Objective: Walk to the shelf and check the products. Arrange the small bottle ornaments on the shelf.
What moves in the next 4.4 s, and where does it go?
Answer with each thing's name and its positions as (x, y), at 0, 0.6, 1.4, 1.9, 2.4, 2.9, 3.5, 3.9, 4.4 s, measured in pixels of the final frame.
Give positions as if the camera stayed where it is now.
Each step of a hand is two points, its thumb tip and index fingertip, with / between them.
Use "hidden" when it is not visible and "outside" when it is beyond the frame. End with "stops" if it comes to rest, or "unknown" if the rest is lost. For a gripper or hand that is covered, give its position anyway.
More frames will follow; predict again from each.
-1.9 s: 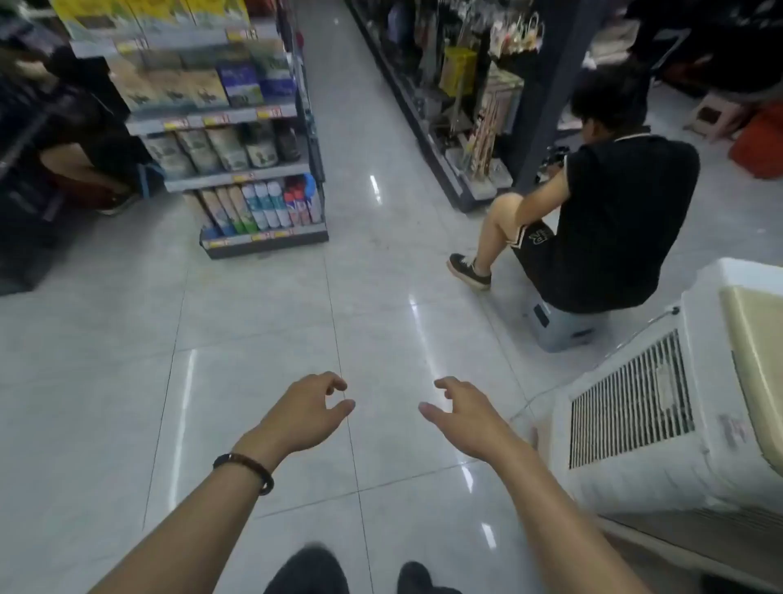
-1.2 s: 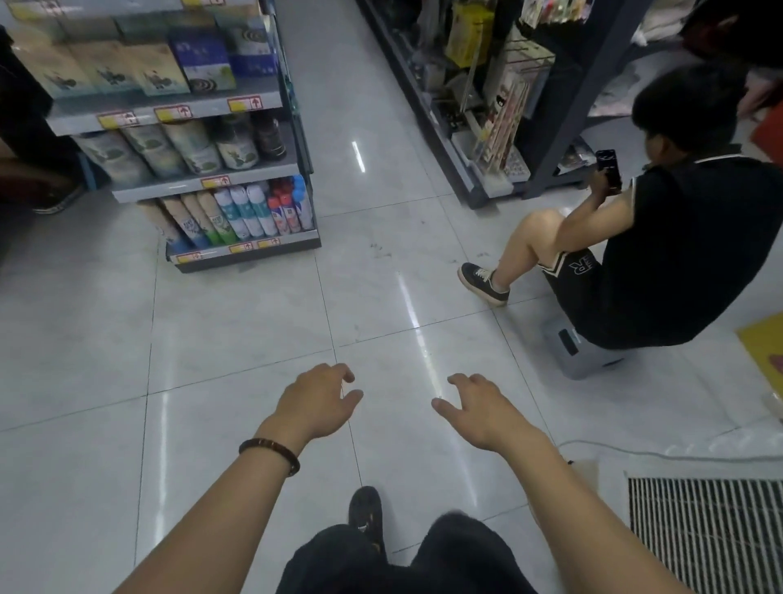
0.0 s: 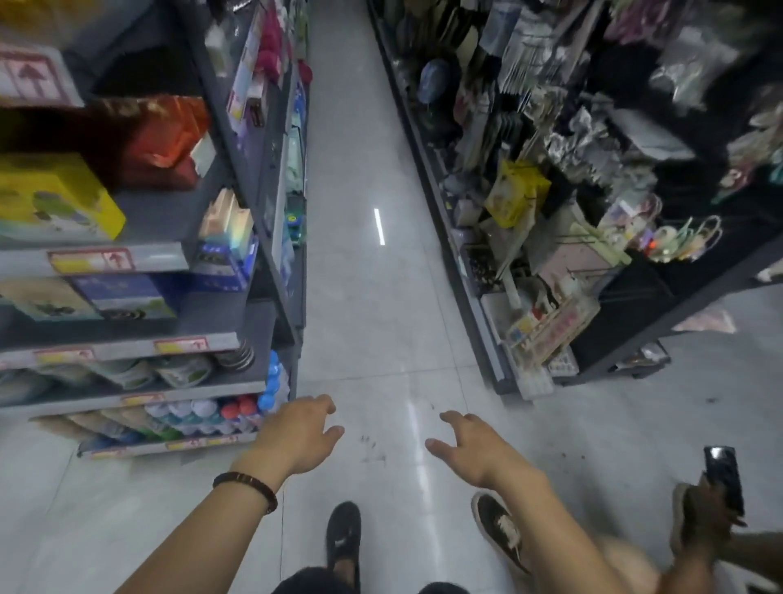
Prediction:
left hand: (343, 421)/(331, 405) (399, 234)/(387, 233) (383, 111)/(376, 116) (390, 68)/(383, 74) (409, 29)/(407, 35) (477, 7)/(479, 11) outside outside outside
right hand: (430, 435)/(445, 409) (461, 242)/(469, 236) (425, 114)/(430, 114) (417, 73)/(422, 76) (429, 35)/(436, 38) outside outside outside outside

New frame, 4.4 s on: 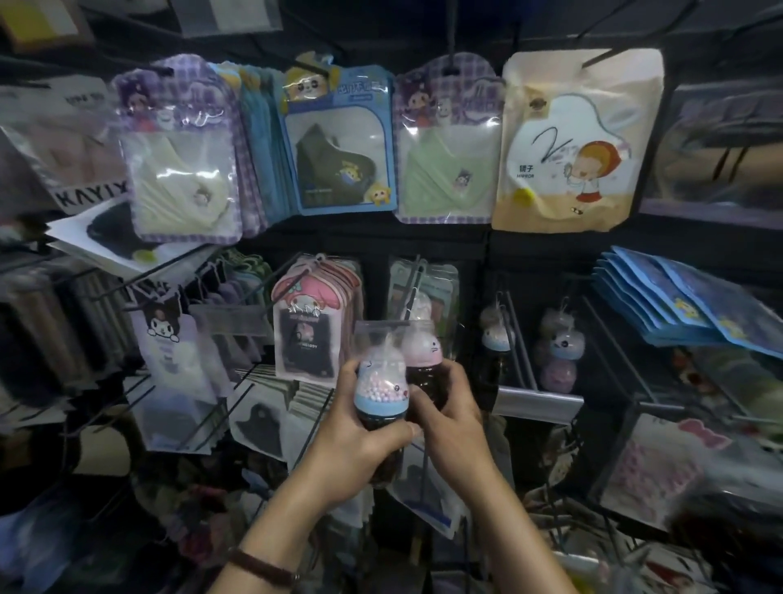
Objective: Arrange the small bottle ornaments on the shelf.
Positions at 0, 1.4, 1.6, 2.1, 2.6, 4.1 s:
dark bottle ornament with blue cap: (382, 410) (422, 503) (423, 500) (417, 479) (418, 462) (432, 482)
dark bottle ornament with blue cap: hidden (448, 444) (447, 442) (442, 430) (438, 415) (513, 457)
dark bottle ornament with pink cap: (423, 367) (521, 469) (520, 467) (508, 382) (503, 366) (498, 361)
left hand: (411, 435)/(389, 367) (453, 531)/(446, 454) (456, 527)/(447, 447) (449, 499)/(443, 444) (448, 480)/(441, 434) (462, 459)/(447, 439)
right hand: (410, 385)/(422, 360) (522, 464)/(529, 438) (517, 461)/(519, 440) (504, 396)/(497, 394) (505, 400)/(503, 393) (521, 457)/(527, 427)

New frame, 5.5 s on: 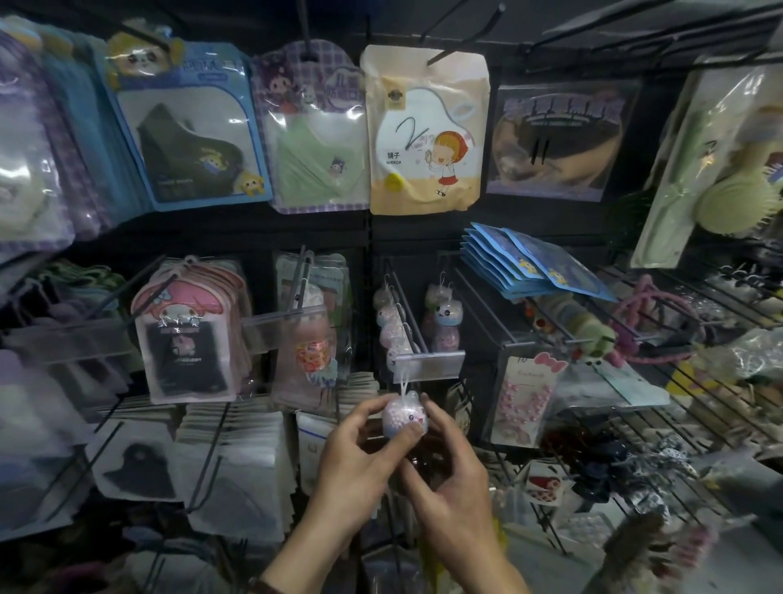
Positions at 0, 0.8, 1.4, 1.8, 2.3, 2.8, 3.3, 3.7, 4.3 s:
dark bottle ornament with blue cap: (407, 437) (421, 399) (412, 390) stops
pink panda bottle ornament: (311, 332) (311, 332) (311, 332) (311, 332) (297, 321) (276, 357) (237, 403) (236, 459) (439, 482)
pink panda bottle ornament: hidden hidden hidden hidden (319, 304) (317, 339) (314, 386) (305, 403) (477, 468)
left hand: (416, 428)/(402, 401) (378, 420)/(376, 409) (329, 402)/(317, 390) (339, 350)/(320, 350) (321, 332)/(314, 324) (304, 372)/(295, 342) (296, 422)/(281, 373) (290, 459)/(281, 412) (443, 478)/(424, 434)
right hand: (399, 456)/(422, 399) (407, 415)/(429, 378) (386, 433)/(412, 417) (327, 356)/(333, 326) (313, 313)/(325, 304) (305, 334)/(318, 328) (313, 397)/(321, 366) (316, 413)/(328, 368) (455, 488)/(477, 427)

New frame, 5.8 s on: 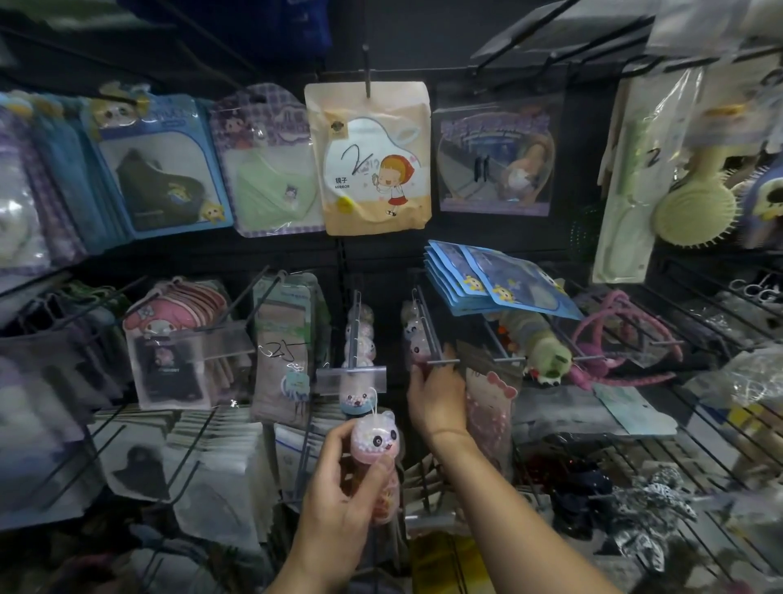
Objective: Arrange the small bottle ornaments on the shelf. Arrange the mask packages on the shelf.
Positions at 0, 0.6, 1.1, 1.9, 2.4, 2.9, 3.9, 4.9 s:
pink panda bottle ornament: (376, 463) (432, 448) (448, 424) (432, 387) (426, 389) (438, 377) stops
left hand: (390, 457)/(374, 423) (443, 446)/(428, 415) (410, 452)/(398, 420) (397, 432)/(391, 414) (374, 448)/(369, 432) (263, 478)/(267, 471) outside outside
right hand: (415, 369)/(435, 356) (422, 466)/(450, 406) (432, 428)/(466, 386) (426, 398)/(449, 367) (421, 411)/(450, 378) (344, 477)/(357, 440) outside outside

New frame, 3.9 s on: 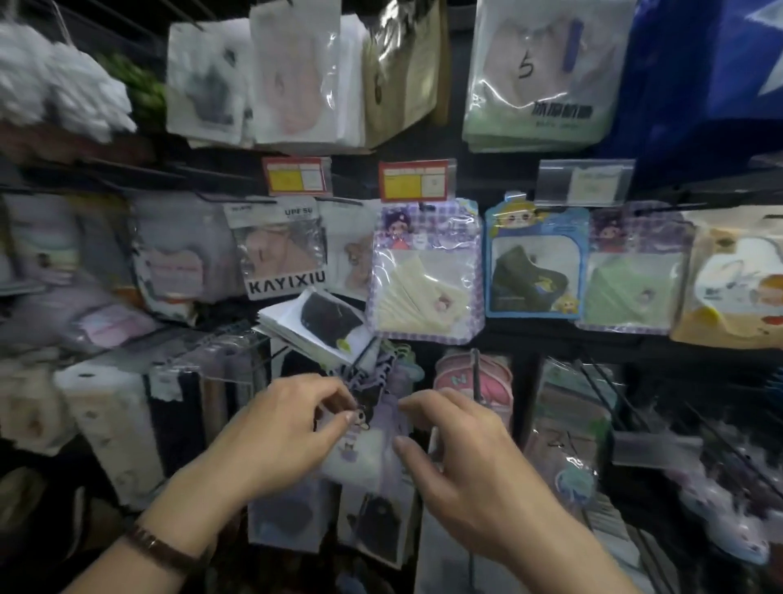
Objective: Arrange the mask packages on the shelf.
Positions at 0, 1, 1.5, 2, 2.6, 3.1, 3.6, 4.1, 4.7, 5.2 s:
purple checkered package with cream mask: (425, 272) (426, 275) (418, 276) (412, 284) (416, 382) (512, 380) (706, 322) (707, 292) (657, 285) (629, 273)
left hand: (356, 410)/(354, 410) (408, 286)/(392, 273) (382, 268)/(373, 262) (368, 263)/(367, 269) (396, 270)/(398, 268) (508, 268)/(517, 255) (705, 227)/(725, 200) (707, 204)/(728, 178) (658, 265)/(657, 210) (643, 284)/(630, 244)
right hand: (398, 433)/(396, 403) (440, 280)/(455, 271) (428, 282)/(463, 266) (442, 258)/(450, 258) (447, 358)/(454, 326) (560, 341)/(612, 283) outside outside (675, 255)/(699, 206) (634, 287)/(664, 233)

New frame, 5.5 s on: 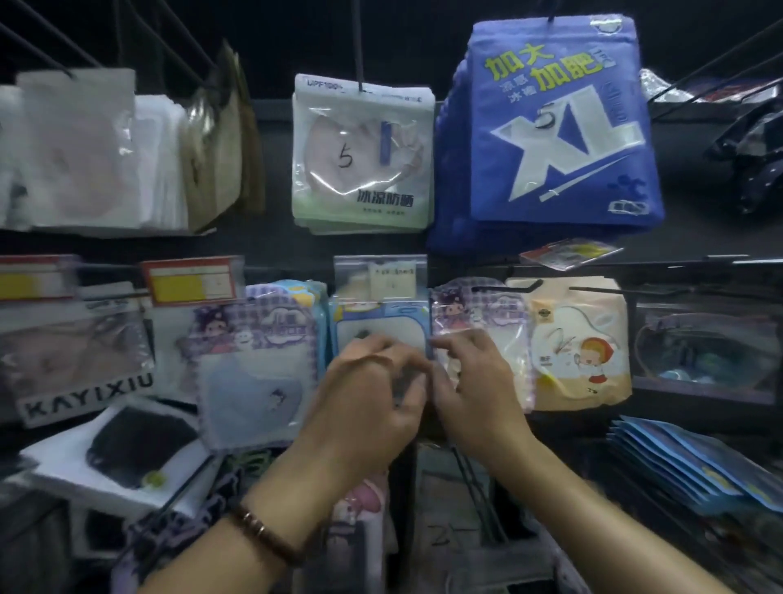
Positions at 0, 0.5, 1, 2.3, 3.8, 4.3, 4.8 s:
purple checkered package with blue mask: (254, 370) (254, 375) (239, 381) (291, 467) (505, 367) (498, 355) (504, 360)
left hand: (420, 374)/(426, 365) (232, 357)/(194, 326) (211, 341)/(198, 328) (272, 362)/(269, 367) (488, 324)/(480, 288) (475, 354)/(468, 312) (672, 458)/(658, 456)
right hand: (432, 364)/(432, 340) (286, 344)/(309, 328) (272, 347)/(284, 335) (347, 418)/(338, 385) (511, 342)/(519, 286) (514, 355)/(511, 313) (770, 459)/(754, 442)

